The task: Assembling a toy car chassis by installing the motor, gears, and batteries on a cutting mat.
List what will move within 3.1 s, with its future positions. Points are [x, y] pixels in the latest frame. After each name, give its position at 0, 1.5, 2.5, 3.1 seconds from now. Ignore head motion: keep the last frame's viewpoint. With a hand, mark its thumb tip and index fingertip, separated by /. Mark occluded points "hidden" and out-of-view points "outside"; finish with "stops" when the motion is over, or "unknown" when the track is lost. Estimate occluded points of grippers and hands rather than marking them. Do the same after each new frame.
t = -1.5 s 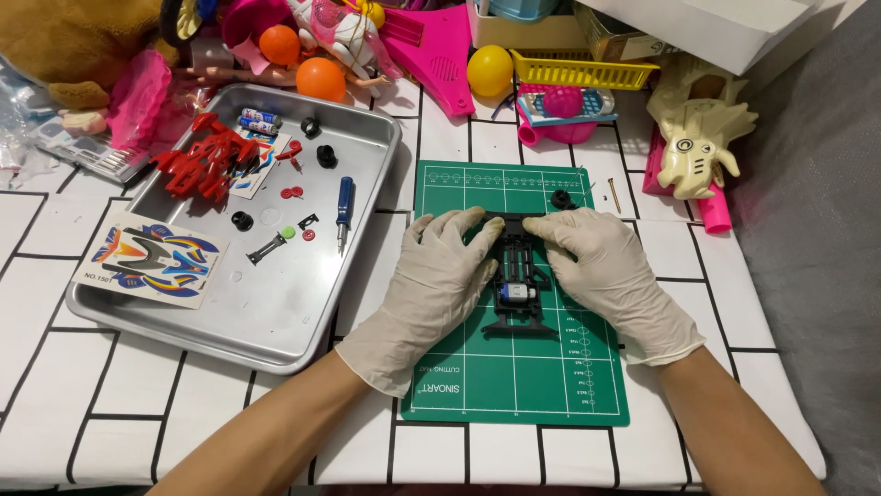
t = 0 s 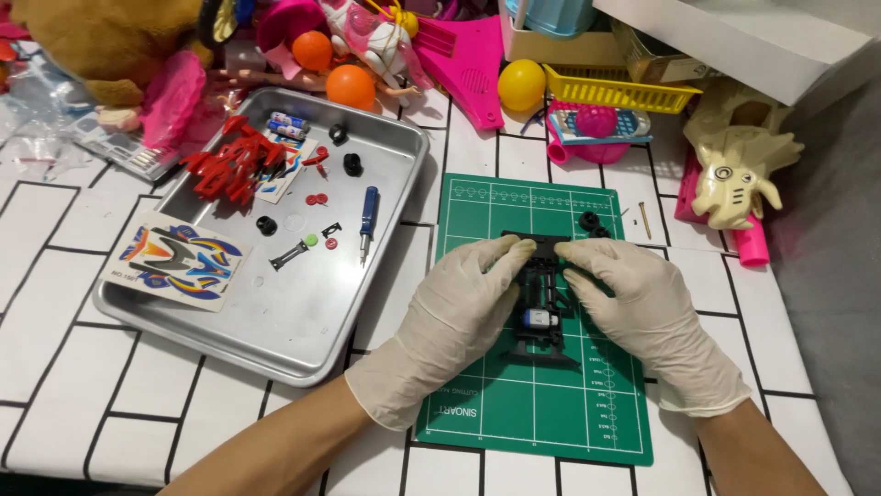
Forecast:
blue and white AA battery: [288, 120] hidden [391, 132] [534, 274]
blue and white AA battery: [286, 131] hidden [395, 161] [554, 299]
left hand: [518, 279]/[533, 241] [282, 132]/[296, 118] [392, 157]/[400, 129] [545, 288]/[544, 267]
right hand: [567, 271]/[559, 252] [584, 261]/[589, 272] [590, 257]/[585, 245] [540, 328]/[559, 260]

